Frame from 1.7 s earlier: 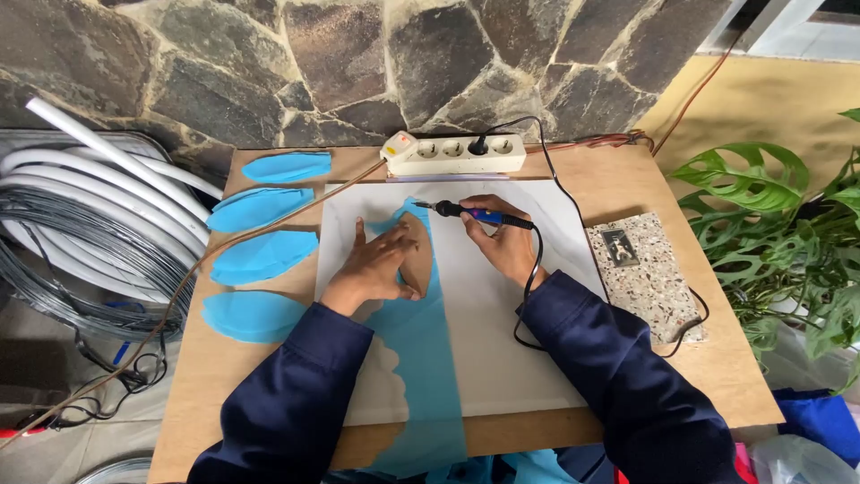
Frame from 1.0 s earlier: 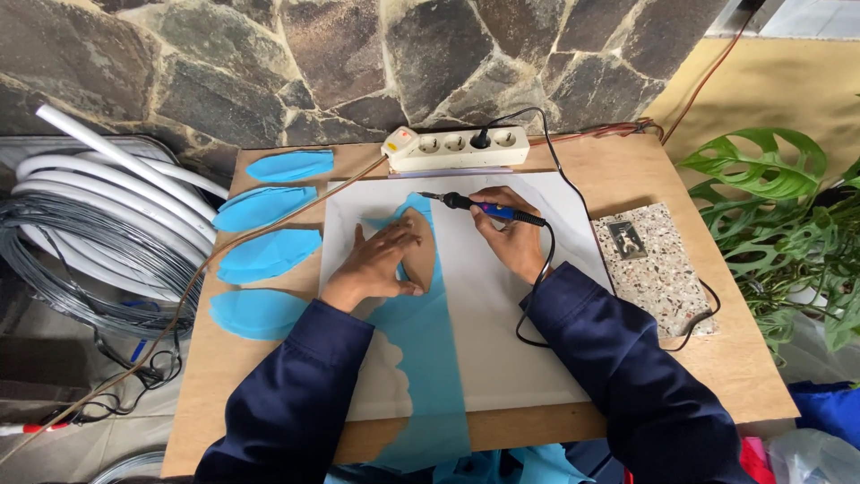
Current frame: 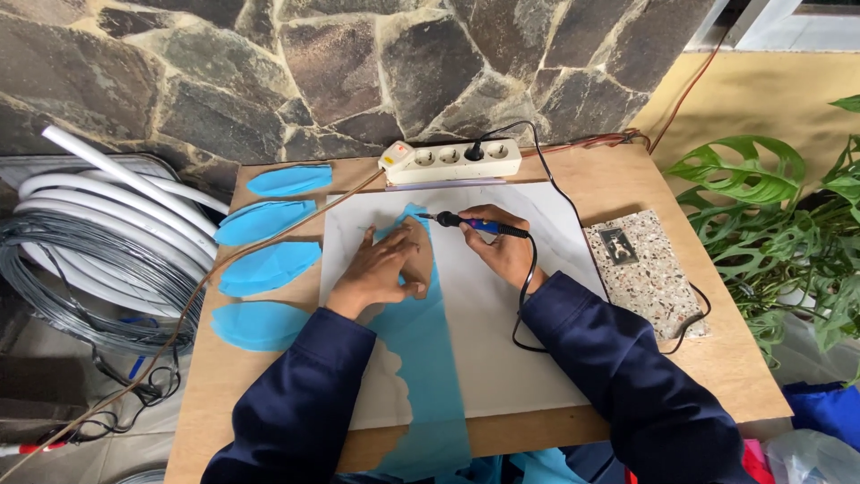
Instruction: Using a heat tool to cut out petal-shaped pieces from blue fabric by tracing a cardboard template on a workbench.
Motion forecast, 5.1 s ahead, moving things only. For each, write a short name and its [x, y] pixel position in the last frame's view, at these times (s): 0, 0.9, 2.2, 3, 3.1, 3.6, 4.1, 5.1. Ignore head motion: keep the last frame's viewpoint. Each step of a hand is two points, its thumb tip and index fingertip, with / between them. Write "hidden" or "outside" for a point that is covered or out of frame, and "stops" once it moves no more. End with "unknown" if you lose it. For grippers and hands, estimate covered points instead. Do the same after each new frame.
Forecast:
blue and black soldering iron: [473, 225] [465, 227] [467, 254] [457, 285] [456, 288] [444, 309] [437, 330] [427, 362]
right hand: [464, 223]/[461, 215] [454, 226]/[452, 220] [459, 252]/[454, 250] [447, 283]/[441, 280] [447, 286]/[443, 284] [435, 309]/[431, 305] [428, 334]/[422, 325] [416, 361]/[410, 357]

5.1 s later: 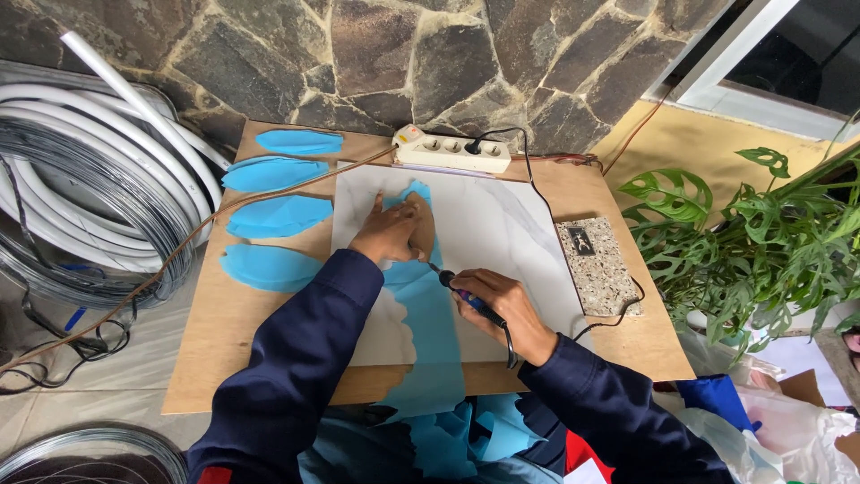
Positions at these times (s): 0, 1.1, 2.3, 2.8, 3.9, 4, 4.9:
blue and black soldering iron: [465, 294] [470, 195] [476, 214] [480, 232] [471, 262] [470, 263] [468, 285]
right hand: [457, 293]/[449, 291] [462, 193]/[462, 186] [473, 213]/[468, 212] [475, 231]/[471, 229] [463, 262]/[458, 257] [463, 263]/[457, 258] [460, 282]/[453, 279]

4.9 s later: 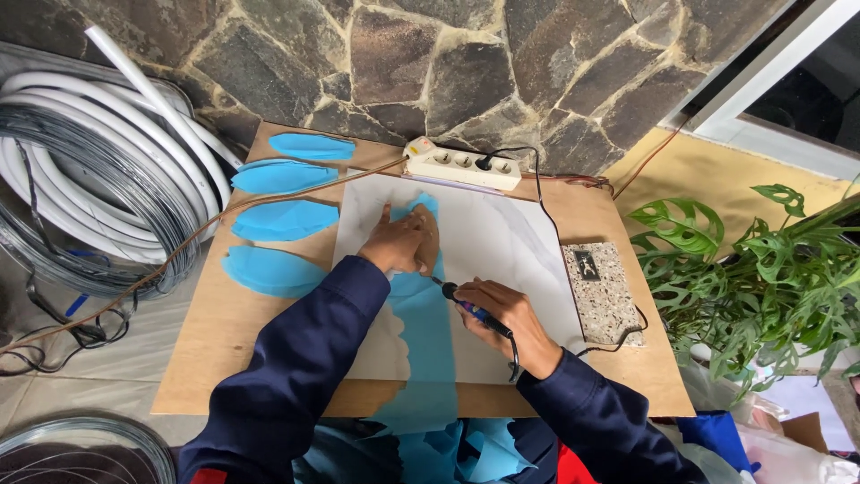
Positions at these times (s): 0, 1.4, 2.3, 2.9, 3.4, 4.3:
blue and black soldering iron: [469, 307] [461, 241] [450, 196] [459, 228] [459, 231] [494, 167]
right hand: [460, 303]/[454, 300] [448, 270]/[447, 265] [444, 219]/[446, 219] [450, 256]/[451, 253] [453, 257]/[448, 251] [485, 178]/[483, 155]

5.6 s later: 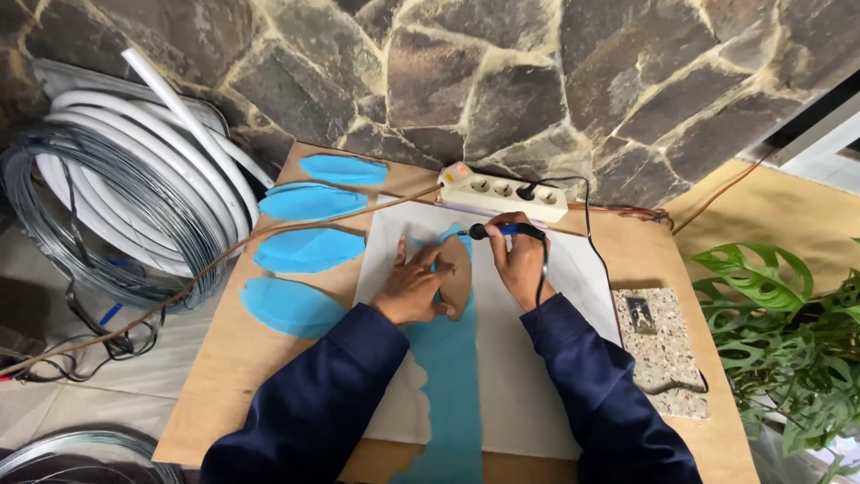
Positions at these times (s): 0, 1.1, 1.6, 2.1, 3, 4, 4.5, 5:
blue and black soldering iron: [500, 230] [469, 235] [460, 239] [457, 245] [470, 246] [492, 224] [496, 221] [502, 224]
right hand: [489, 226]/[493, 225] [453, 229]/[463, 232] [445, 235]/[455, 238] [442, 241]/[454, 247] [457, 242]/[469, 244] [487, 224]/[492, 224] [491, 223]/[497, 221] [495, 222]/[502, 223]

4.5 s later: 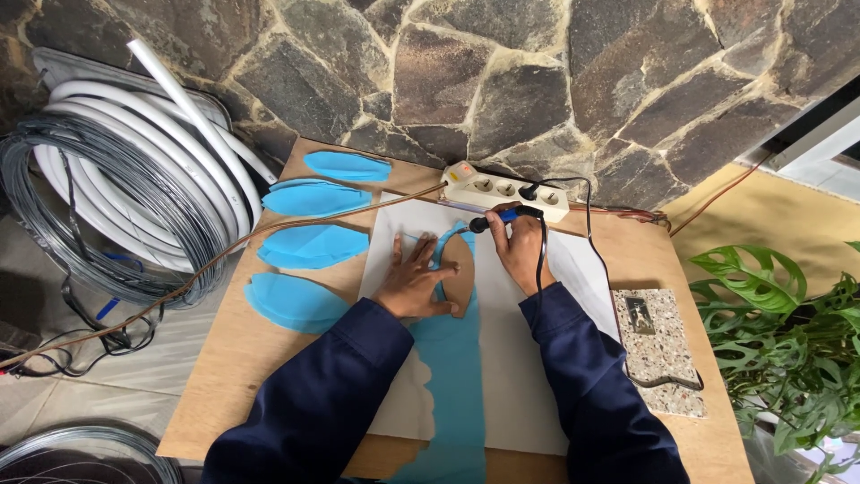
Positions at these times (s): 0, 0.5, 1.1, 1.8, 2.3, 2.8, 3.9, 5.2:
blue and black soldering iron: [499, 219] [504, 222] [514, 229] [512, 235] [517, 243] [529, 250] [541, 309] [472, 316]
left hand: [461, 310]/[457, 271] [461, 312]/[458, 271] [459, 312]/[455, 274] [455, 310]/[457, 273] [458, 312]/[457, 272] [459, 308]/[455, 271] [454, 298]/[455, 249] [447, 323]/[445, 272]
right hand: [493, 220]/[499, 219] [498, 220]/[504, 221] [504, 227]/[507, 226] [499, 232]/[504, 231] [504, 240]/[508, 239] [515, 247]/[517, 245] [526, 308]/[532, 301] [457, 314]/[466, 304]

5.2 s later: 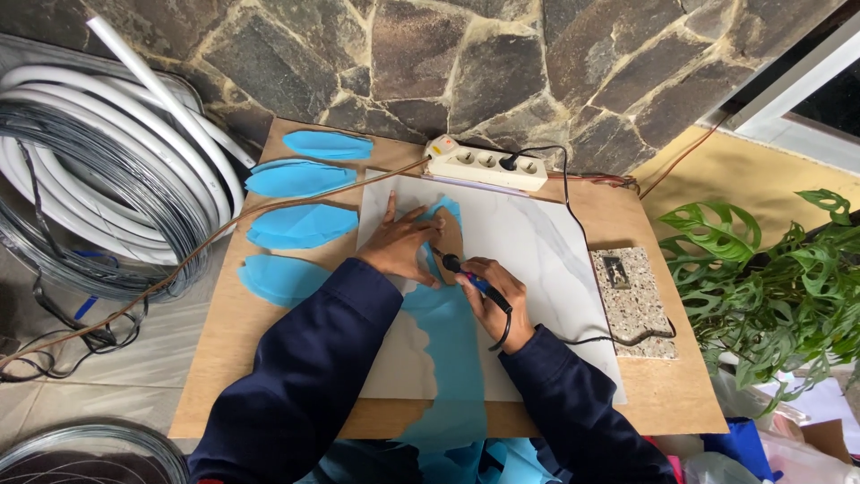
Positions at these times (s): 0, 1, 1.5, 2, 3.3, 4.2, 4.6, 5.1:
blue and black soldering iron: [470, 277] [489, 303] [494, 312] [500, 320] [484, 287] [475, 285] [499, 302] [546, 305]
left hand: [444, 289]/[437, 241] [444, 289]/[439, 239] [443, 289]/[439, 241] [443, 289]/[438, 239] [434, 268]/[438, 244] [432, 268]/[437, 241] [431, 266]/[439, 240] [454, 270]/[444, 224]
right hand: [457, 275]/[464, 266] [477, 300]/[481, 294] [484, 309]/[488, 301] [492, 317]/[494, 311] [474, 282]/[478, 277] [464, 283]/[469, 276] [492, 295]/[492, 291] [545, 299]/[542, 302]

